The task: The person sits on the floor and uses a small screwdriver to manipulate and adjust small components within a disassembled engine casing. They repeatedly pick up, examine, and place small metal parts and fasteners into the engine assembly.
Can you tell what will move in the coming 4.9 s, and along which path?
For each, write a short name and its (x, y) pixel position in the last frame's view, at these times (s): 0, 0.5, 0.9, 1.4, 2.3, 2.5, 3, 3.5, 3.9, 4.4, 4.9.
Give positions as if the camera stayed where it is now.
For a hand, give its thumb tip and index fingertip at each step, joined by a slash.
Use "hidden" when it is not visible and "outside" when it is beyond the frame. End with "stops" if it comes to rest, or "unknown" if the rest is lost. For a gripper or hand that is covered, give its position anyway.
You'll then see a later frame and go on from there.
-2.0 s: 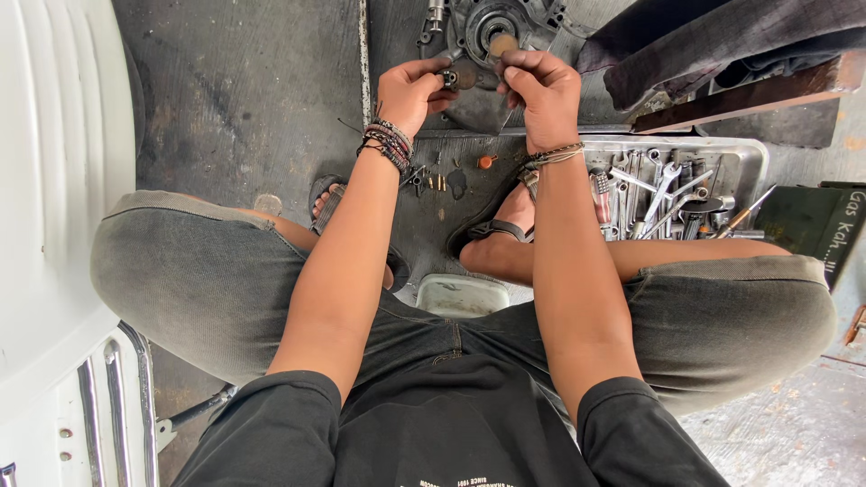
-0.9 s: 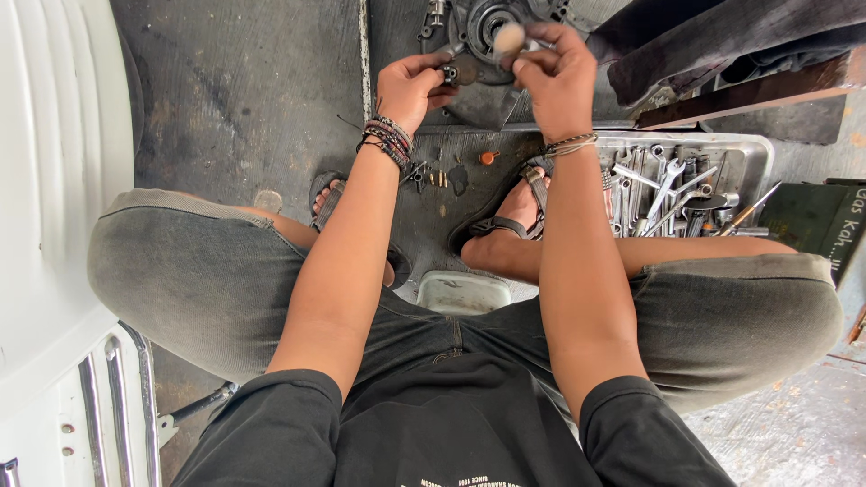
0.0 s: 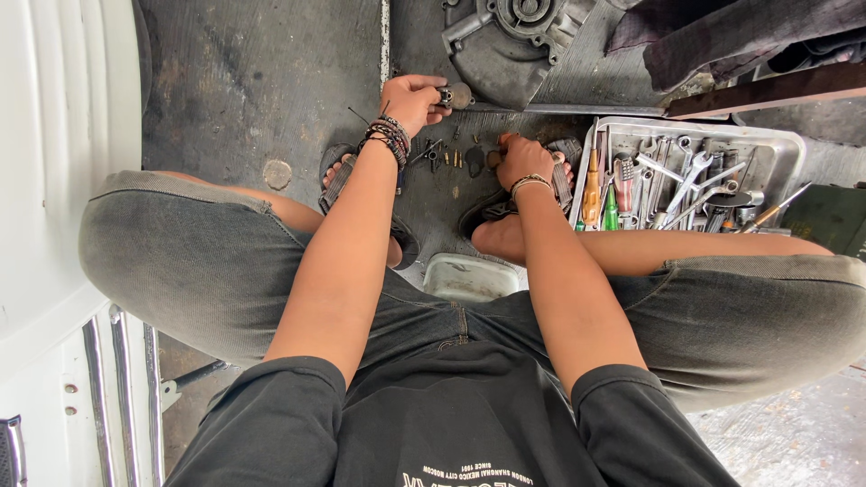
small metal carburetor body: (447, 96) (447, 94) (445, 99) (448, 100) (459, 88) (461, 89) (463, 91) (476, 95) (474, 96) (473, 96) (461, 95)
black rubber diaphragm gasket: (475, 160) (475, 160) (475, 160) (477, 163) (511, 93) (512, 92) (491, 135) (482, 151) stops
dark brown round diaphragm: (460, 96) (461, 95) (460, 99) (462, 100) (474, 86) (475, 87) (478, 92) (492, 96) (490, 99) (490, 98) (512, 103)
left hand: (439, 93)/(448, 85) (439, 92)/(449, 84) (435, 101)/(445, 88) (440, 97)/(450, 89) (451, 84)/(463, 73) (451, 86)/(464, 74) (456, 90)/(466, 80) (467, 95)/(476, 84) (468, 106)/(478, 85) (468, 106)/(479, 89) (447, 99)/(457, 83)
right hand: (504, 161)/(502, 143) (488, 161)/(496, 149) (485, 159)/(481, 152) (484, 166)/(491, 161) (524, 101)/(523, 80) (527, 100)/(525, 78) (513, 134)/(503, 122) (486, 119)/(487, 79) (485, 117)/(489, 86) (485, 117)/(487, 85) (493, 115)/(504, 87)

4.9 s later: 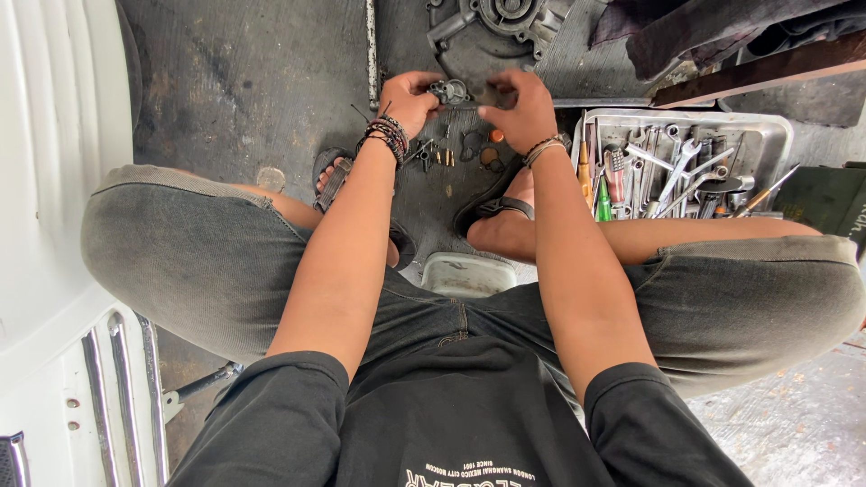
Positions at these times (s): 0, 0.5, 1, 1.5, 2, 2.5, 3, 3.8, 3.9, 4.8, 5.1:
small metal carburetor body: (448, 92) (439, 98) (439, 97) (438, 98) (439, 101) (442, 107) (451, 109) (454, 109) (455, 107) (440, 107) (430, 106)
dark brown round diaphragm: (498, 97) (472, 163) (470, 166) (467, 167) (467, 164) (469, 115) (465, 107) (467, 111) (468, 110) (453, 107) (443, 105)
left hand: (435, 97)/(444, 81) (425, 105)/(434, 86) (425, 104)/(434, 86) (424, 105)/(433, 86) (425, 107)/(434, 89) (428, 112)/(436, 94) (436, 122)/(446, 102) (443, 120)/(455, 99) (444, 119)/(455, 99) (432, 104)/(441, 96) (420, 104)/(429, 95)
right hand: (480, 110)/(489, 82) (473, 176)/(473, 153) (473, 180)/(477, 154) (475, 181)/(480, 156) (470, 179)/(477, 153) (461, 131)/(475, 105) (459, 123)/(471, 95) (463, 131)/(469, 100) (463, 130)/(469, 100) (474, 130)/(479, 103) (475, 152)/(478, 130)

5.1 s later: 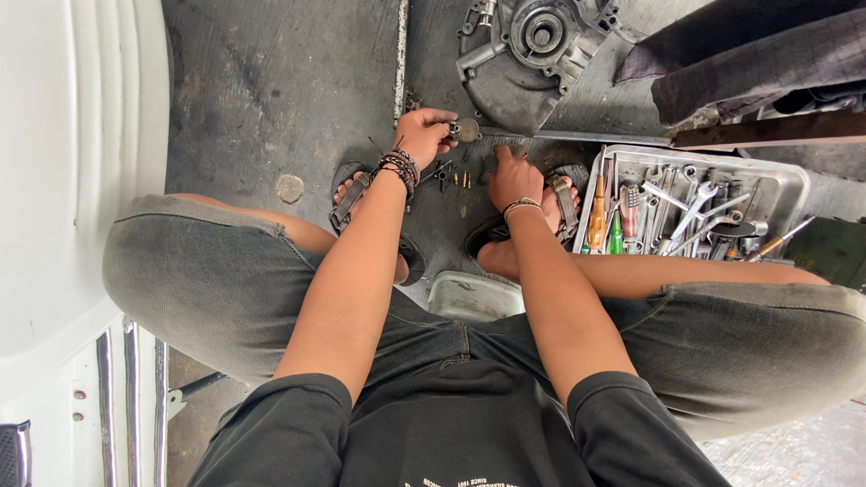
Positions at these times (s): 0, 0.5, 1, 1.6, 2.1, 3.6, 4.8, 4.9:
small metal carburetor body: (455, 130) (465, 128) (499, 105) (521, 88) (527, 84) (528, 86) stops
black rubber diaphragm gasket: (487, 175) (487, 177) (539, 102) (561, 78) (552, 79) (548, 86) (543, 94) (544, 94)
dark brown round diaphragm: (468, 130) (477, 128) (513, 106) (536, 93) hidden hidden hidden hidden
left hand: (446, 127)/(455, 119) (455, 126)/(465, 118) (489, 103)/(499, 93) (511, 86)/(522, 70) (520, 82)/(534, 70) (518, 84)/(532, 72) (514, 86)/(529, 72) (512, 88)/(531, 73)
right hand: (495, 176)/(499, 155) (495, 178)/(500, 170) (548, 110)/(551, 106) (576, 90)/(588, 77) (571, 83)/(581, 67) (571, 85)/(571, 80) (563, 101)/(556, 89) (564, 100)/(556, 88)

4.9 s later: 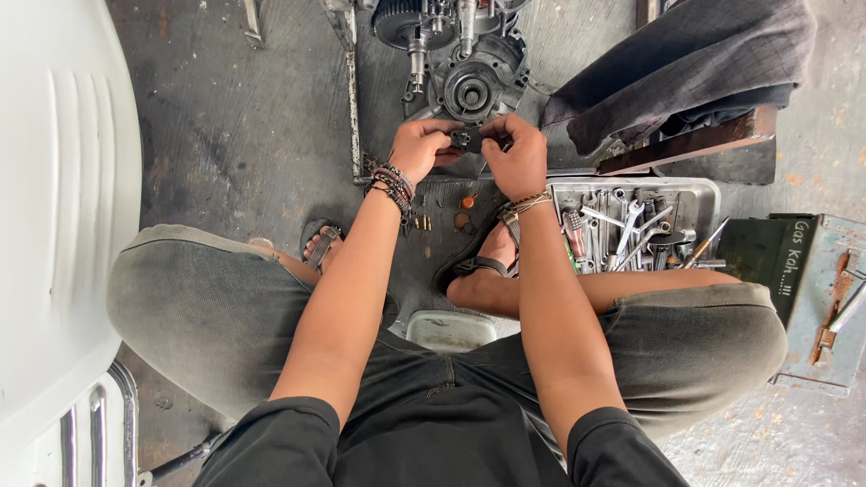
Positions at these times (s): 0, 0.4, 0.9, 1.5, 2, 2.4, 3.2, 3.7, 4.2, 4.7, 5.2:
right hand: (492, 142)/(483, 133) (491, 142)/(483, 132) (503, 129)/(501, 117) (472, 157)/(475, 116) (473, 159)/(475, 118) (476, 155)/(475, 118) (474, 150)/(475, 111) (474, 150)/(475, 113) (474, 151)/(476, 111) (484, 141)/(475, 117) (485, 140)/(474, 118)

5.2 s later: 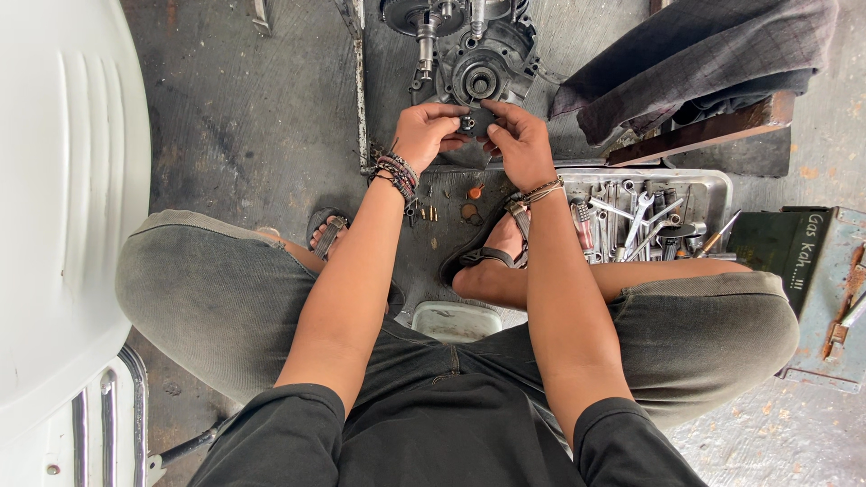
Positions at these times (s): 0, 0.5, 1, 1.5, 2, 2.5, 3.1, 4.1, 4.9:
small metal carburetor body: (467, 123) (467, 127) (469, 129) (463, 137) (449, 176) (441, 197) (436, 196) (437, 175) (466, 124)
tan round diaphragm gasket: (468, 211) (468, 211) (468, 211) (468, 211) (468, 211) (468, 204) (469, 203) (473, 191) (506, 112)
black rubber diaphragm gasket: (480, 122) (480, 125) (483, 127) (477, 136) (461, 174) (454, 197) (449, 196) (449, 174) (481, 121)
left hand: (457, 122)/(467, 109) (459, 123)/(467, 111) (463, 129)/(467, 113) (457, 134)/(461, 123) (441, 174)/(447, 164) (435, 197)/(440, 190) (431, 194)/(436, 186) (429, 174)/(434, 167) (462, 126)/(468, 111)
right hand: (492, 127)/(482, 104) (485, 130)/(479, 107) (487, 128)/(481, 107) (493, 131)/(490, 121) (468, 210)/(490, 210) (481, 205)/(480, 212) (484, 199)/(482, 204) (468, 202)/(473, 197) (516, 117)/(516, 98)

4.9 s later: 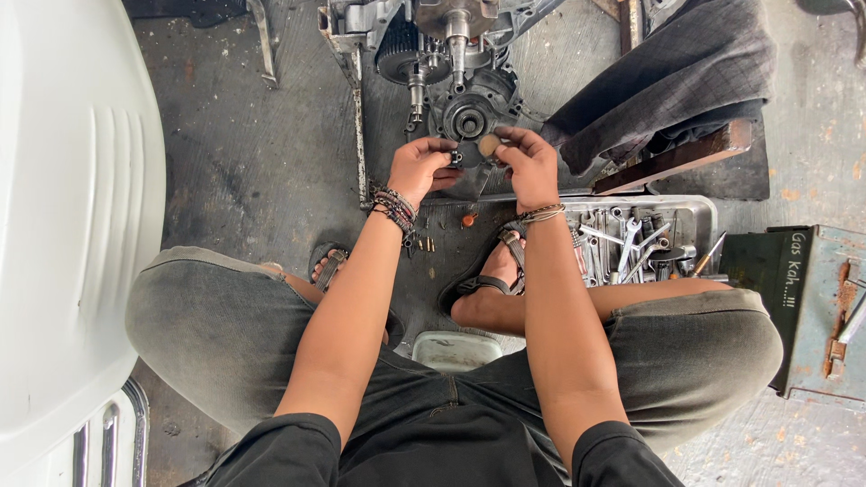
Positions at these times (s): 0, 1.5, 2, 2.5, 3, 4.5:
small metal carburetor body: (455, 157) (454, 135) (453, 134) (452, 135) (452, 136) (454, 143)
tan round diaphragm gasket: (489, 145) (501, 152) (502, 152) (503, 152) (504, 153) (492, 128)
black rubber diaphragm gasket: (468, 154) (470, 131) (468, 131) (468, 132) (469, 133) (469, 141)
left hand: (451, 158)/(457, 145) (439, 134)/(452, 123) (438, 132)/(450, 123) (438, 131)/(452, 121) (439, 133)/(452, 123) (446, 138)/(459, 131)
right hand: (501, 149)/(500, 133) (483, 145)/(484, 123) (485, 145)/(484, 128) (486, 143)/(486, 127) (484, 146)/(484, 130) (503, 138)/(510, 135)

